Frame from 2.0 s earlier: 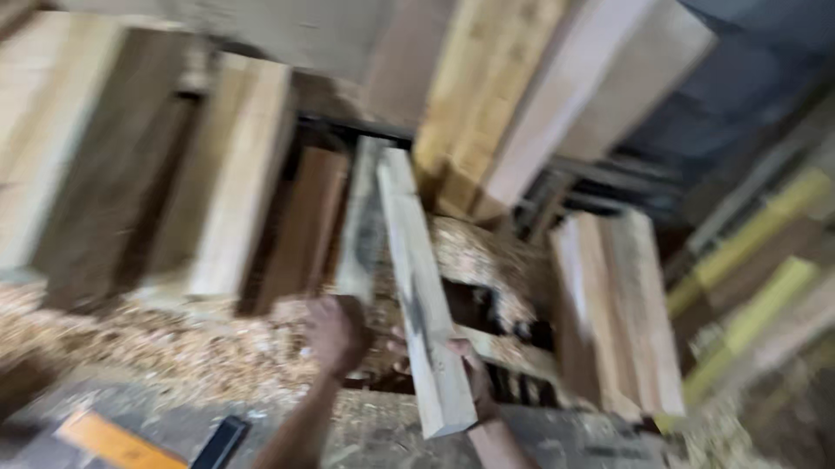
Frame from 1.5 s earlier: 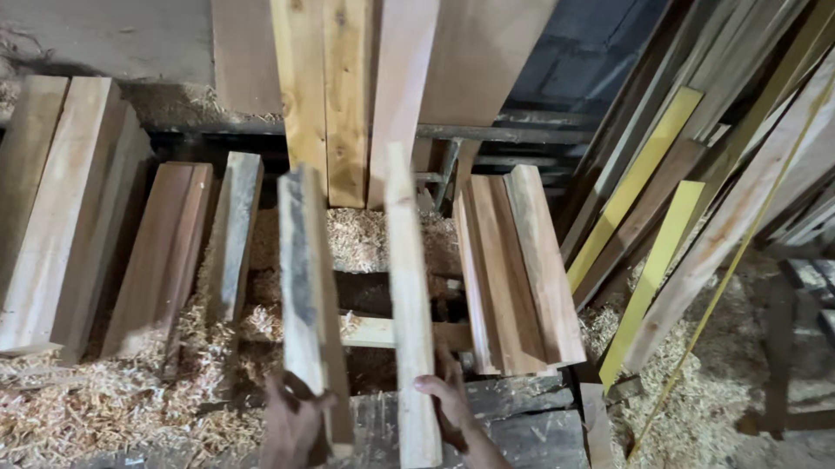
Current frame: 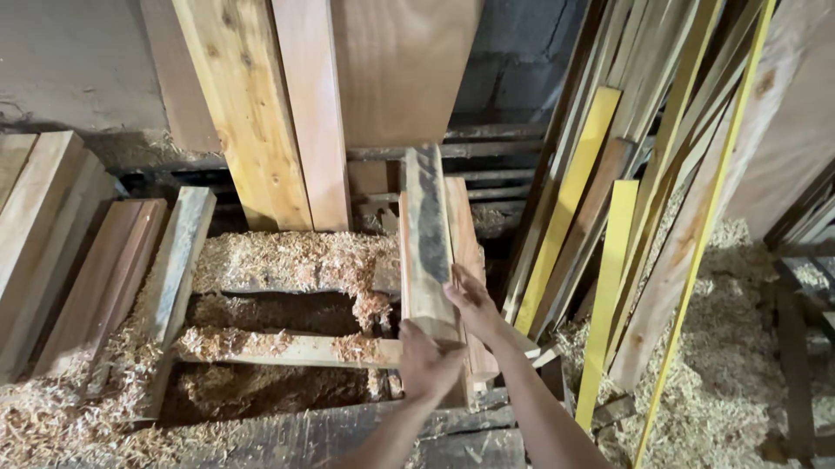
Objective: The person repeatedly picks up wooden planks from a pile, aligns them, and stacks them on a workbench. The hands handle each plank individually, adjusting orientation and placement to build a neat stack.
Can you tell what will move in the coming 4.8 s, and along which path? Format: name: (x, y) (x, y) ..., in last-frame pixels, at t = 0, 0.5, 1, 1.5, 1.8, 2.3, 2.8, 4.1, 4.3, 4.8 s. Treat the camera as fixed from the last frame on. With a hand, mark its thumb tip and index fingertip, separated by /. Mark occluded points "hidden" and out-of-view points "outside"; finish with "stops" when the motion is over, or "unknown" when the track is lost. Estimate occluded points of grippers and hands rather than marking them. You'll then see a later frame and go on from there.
plank with black stain: (431, 267) (443, 272) (449, 262) (444, 246) (444, 246) (444, 246) (444, 246) (444, 246) (442, 253) (438, 272)
plank with gray stain: (174, 287) (174, 287) (174, 287) (174, 287) (174, 287) (174, 287) (167, 293) (391, 269) (440, 262) (503, 265)
left hand: (457, 348)/(424, 327) (447, 304)/(419, 280) (447, 302)/(424, 276) (275, 318)/(279, 306) (175, 310)/(162, 291) (148, 406)/(148, 378) (97, 424)/(112, 429) (390, 323)/(373, 292) (439, 306)/(419, 278) (457, 297)/(417, 268)
right hand: (447, 288)/(462, 267) (462, 280)/(463, 268) (467, 277)/(469, 259) (309, 333)/(303, 322) (223, 365)/(222, 359) (175, 387)/(182, 383) (154, 384)/(212, 359) (374, 382)/(408, 312) (427, 367)/(453, 302) (486, 343)/(513, 318)

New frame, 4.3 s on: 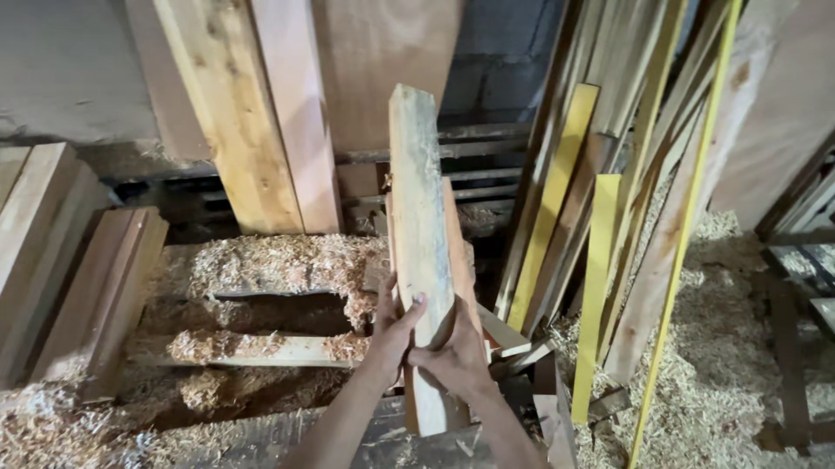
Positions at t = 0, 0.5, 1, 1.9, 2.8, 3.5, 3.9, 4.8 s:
plank with black stain: (430, 249) (426, 267) (418, 270) (463, 257) (463, 258) (522, 275) (500, 293) (485, 302)
plank with gray stain: (423, 254) (485, 257) (463, 266) (494, 326) hidden (466, 260) (471, 256) (473, 254)
left hand: (423, 297)/(405, 272) (444, 290)/(405, 264) (441, 303)/(388, 267) (494, 288)/(440, 248) (427, 293)/(413, 282) (488, 314)/(464, 267) (485, 305)/(464, 254) (490, 309)/(465, 256)
right hand: (412, 356)/(438, 293) (472, 332)/(498, 309) (453, 329)/(478, 294) (501, 262)/(477, 252) (446, 294)/(479, 269) (518, 312)/(532, 296) (493, 331)/(509, 325) (489, 336)/(475, 313)

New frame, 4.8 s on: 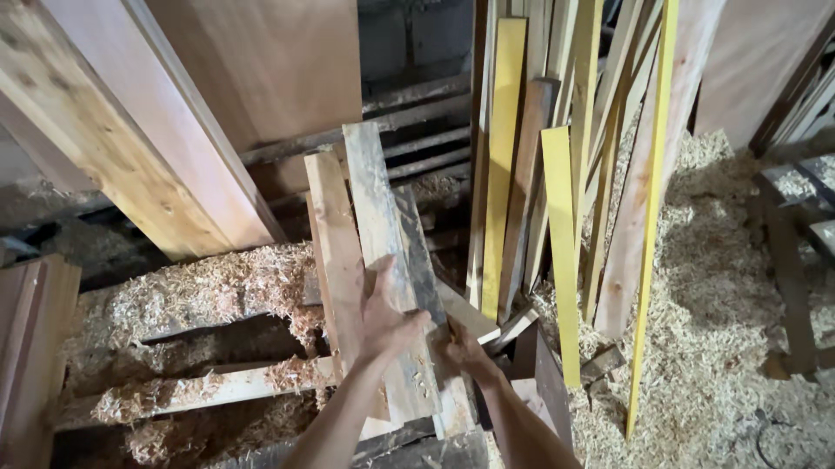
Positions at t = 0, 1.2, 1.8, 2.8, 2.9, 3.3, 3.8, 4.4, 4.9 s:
plank with black stain: (429, 300) (420, 264) hidden hidden hidden hidden hidden hidden hidden
plank with gray stain: (388, 261) (387, 266) (434, 274) (420, 277) (415, 278) (405, 272) (405, 272) (405, 272) (420, 276)
left hand: (427, 315)/(392, 256) (349, 283)/(355, 265) (391, 315)/(372, 281) (387, 322)/(377, 286) (385, 324)/(372, 287) (381, 325)/(347, 288) (313, 349)/(296, 316) (392, 320)/(340, 275) (389, 323)/(337, 264)
right hand: (435, 340)/(424, 311) (372, 288)/(399, 272) (429, 298)/(447, 266) (430, 297)/(440, 272) (419, 282)/(430, 258) (402, 281)/(400, 254) (402, 274)/(415, 263) (445, 283)/(462, 266) (422, 267)/(432, 252)

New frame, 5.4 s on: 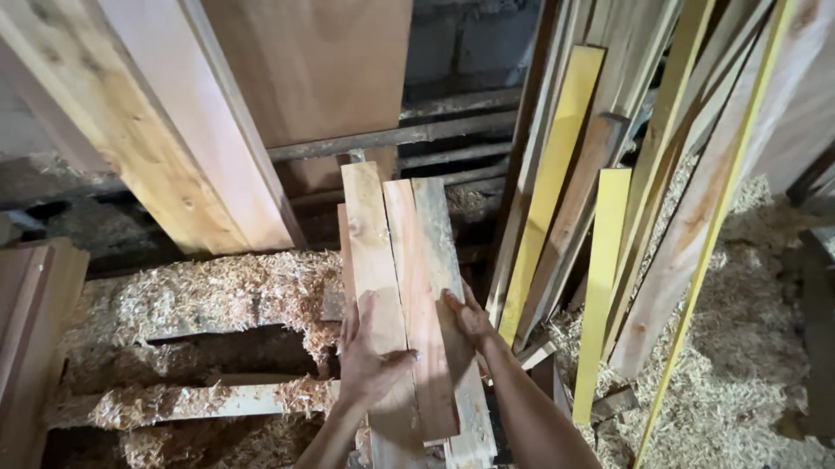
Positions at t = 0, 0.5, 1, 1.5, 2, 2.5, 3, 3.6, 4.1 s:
bunch of thin reddish planks: (33, 345) (33, 345) (33, 345) (33, 345) (33, 345) (45, 351) (107, 382) (260, 350) (318, 344)
left hand: (418, 357)/(368, 292) (407, 356)/(357, 305) (285, 386)/(284, 363) (44, 435)/(49, 409) outside outside (95, 414)/(99, 386) (239, 432)/(256, 391) (328, 379)/(330, 349)
right hand: (444, 289)/(455, 271) (451, 290)/(460, 277) (325, 343)/(324, 327) (80, 421)/(80, 407) (41, 452)/(58, 437) (23, 426)/(67, 405) (124, 431)/(144, 432) (251, 435)/(300, 383) (317, 432)/(371, 376)

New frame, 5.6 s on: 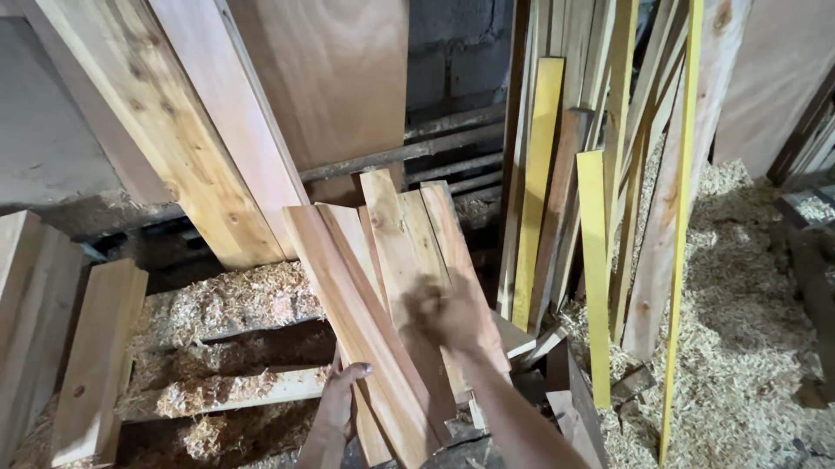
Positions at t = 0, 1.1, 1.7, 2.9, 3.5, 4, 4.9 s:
pale knotted plank: (402, 280) (456, 287) (452, 283) (450, 279) (446, 279) (450, 273) (450, 273)
bunch of thin reddish planks: (367, 332) (382, 322) (384, 303) (395, 294) (404, 292) (387, 267) (387, 267)
left hand: (365, 370)/(357, 333) (383, 361)/(376, 326) (374, 315)/(370, 305) (391, 313)/(359, 283) (399, 301)/(373, 284) (375, 307)/(365, 288) (95, 402)/(108, 401)
right hand: (420, 299)/(445, 276) (450, 318)/(466, 273) (388, 345)/(412, 297) (443, 304)/(466, 269) (438, 308)/(472, 269) (393, 308)/(403, 282) (152, 427)/(162, 415)

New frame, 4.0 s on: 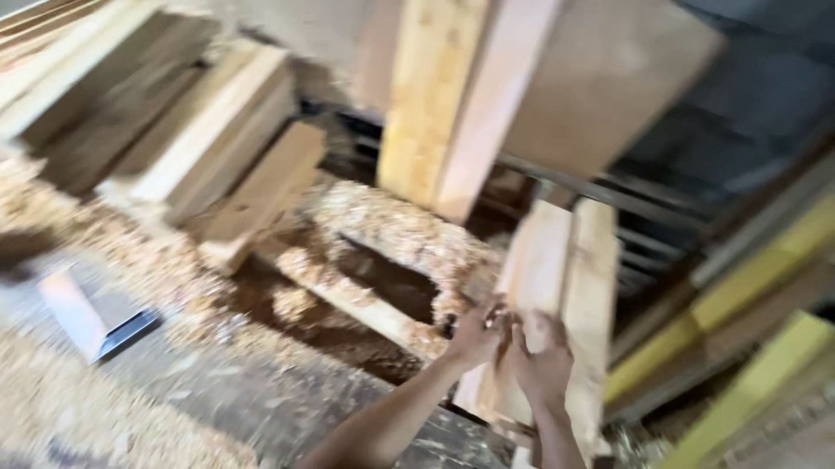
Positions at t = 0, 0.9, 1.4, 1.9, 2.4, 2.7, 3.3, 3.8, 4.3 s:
bunch of thin tan planks: (265, 193) (265, 193) (260, 190) (261, 217) (269, 237) (304, 243) (453, 291) (489, 308) (519, 300)
left hand: (505, 314)/(502, 291) (247, 227)/(251, 232) (192, 265)/(196, 259) (234, 227)/(266, 246) (271, 252)/(281, 228) (302, 274)/(296, 247) (436, 332)/(439, 298) (470, 343)/(475, 341) (489, 318)/(486, 315)
right hand: (520, 327)/(542, 311) (274, 275)/(282, 271) (231, 239)/(250, 259) (266, 268)/(273, 270) (271, 272)/(292, 262) (306, 292)/(319, 274) (442, 347)/(485, 318) (521, 352)/(532, 328) (500, 354)/(543, 324)

